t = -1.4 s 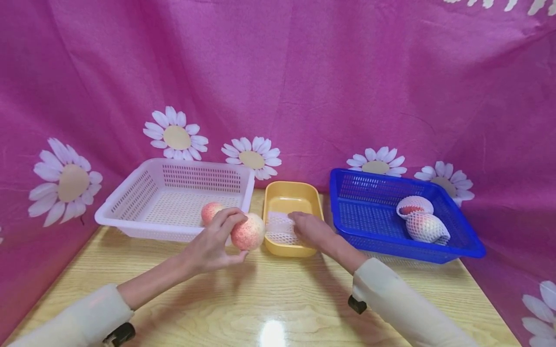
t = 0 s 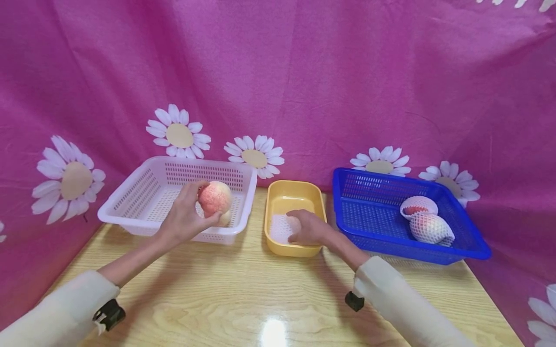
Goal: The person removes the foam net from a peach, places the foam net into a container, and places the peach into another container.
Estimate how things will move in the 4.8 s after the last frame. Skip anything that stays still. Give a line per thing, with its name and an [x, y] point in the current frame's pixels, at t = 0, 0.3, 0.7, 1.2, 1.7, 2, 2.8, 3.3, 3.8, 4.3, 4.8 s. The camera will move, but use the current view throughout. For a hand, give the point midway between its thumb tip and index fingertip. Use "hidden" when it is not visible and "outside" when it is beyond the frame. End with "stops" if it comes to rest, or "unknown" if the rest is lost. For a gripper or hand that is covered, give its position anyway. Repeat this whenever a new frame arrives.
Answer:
pink-red peach: [215, 199] [212, 198] [207, 197] [202, 197] [198, 196] [197, 197] [196, 198] [195, 197] [187, 197] [185, 203] [188, 209]
left hand: [222, 200] [218, 198] [215, 197] [210, 196] [207, 196] [205, 197] [205, 199] [203, 196] [197, 196] [194, 202] [198, 206]
right hand: [292, 225] [288, 220] [280, 215] [263, 214] [250, 221] [246, 223] [238, 226] stops

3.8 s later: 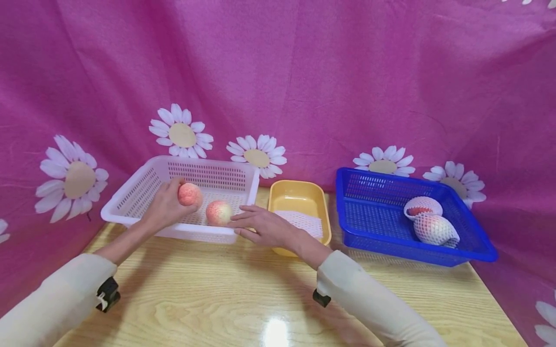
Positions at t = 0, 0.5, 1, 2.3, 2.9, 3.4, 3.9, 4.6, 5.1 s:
pink-red peach: [189, 197] [187, 202] [190, 209] stops
left hand: [199, 195] [196, 201] [200, 206] [198, 206] [199, 200] [201, 192] [215, 189] [238, 192] [257, 196]
right hand: [238, 227] [238, 227] [238, 227] [238, 227] [238, 226] [244, 218] [264, 206] [281, 202] unknown

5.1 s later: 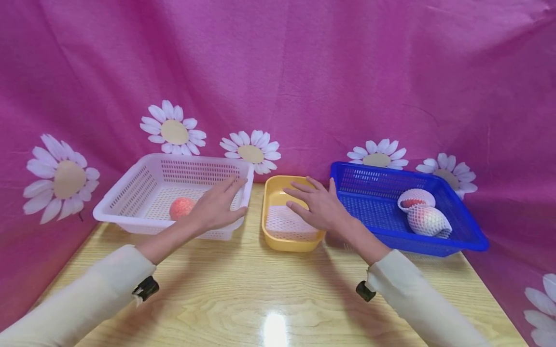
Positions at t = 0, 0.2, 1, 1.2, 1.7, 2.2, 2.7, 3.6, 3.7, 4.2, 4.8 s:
left hand: [251, 192] [259, 193] [290, 199] [296, 199] [309, 207] [322, 211] [335, 215] [357, 221] [359, 222] [365, 222] [364, 224]

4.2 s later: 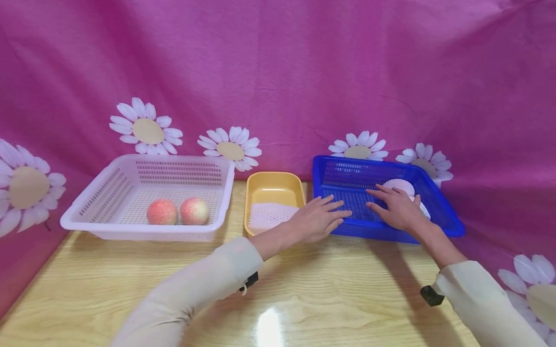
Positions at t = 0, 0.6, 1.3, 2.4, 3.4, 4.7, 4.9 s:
pale peach in white foam net: [414, 211] [406, 207] [404, 207] hidden [401, 205] [383, 191] [378, 189]
right hand: [366, 196] [381, 196] [403, 204] unknown

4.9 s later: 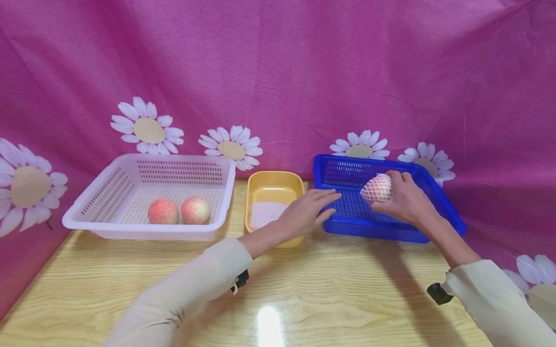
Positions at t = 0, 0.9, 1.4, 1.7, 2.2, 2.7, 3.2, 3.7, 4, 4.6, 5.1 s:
pale peach in white foam net: [380, 189] [352, 190] [336, 194] [328, 198] [318, 205] [311, 216] [306, 228] [303, 239] [301, 246] [296, 256] [293, 262]
left hand: [339, 202] [320, 196] [310, 197] [304, 199] [296, 203] [292, 211] [288, 219] [286, 226] [285, 231] [281, 242] [277, 250]
right hand: [378, 189] [352, 188] [338, 193] [328, 198] [317, 205] [309, 215] [306, 226] [303, 236] [301, 242] [297, 252] [295, 258]

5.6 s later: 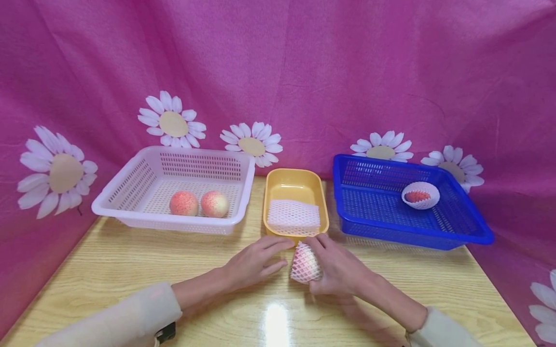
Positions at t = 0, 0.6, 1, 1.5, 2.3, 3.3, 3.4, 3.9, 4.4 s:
left hand: [293, 251] [291, 253] [288, 252] [283, 252] [264, 253] [254, 257] [256, 257] [267, 255] [278, 254]
right hand: [309, 258] [306, 257] [305, 256] [313, 254] [331, 257] [340, 263] [339, 261] [328, 256] [318, 254]

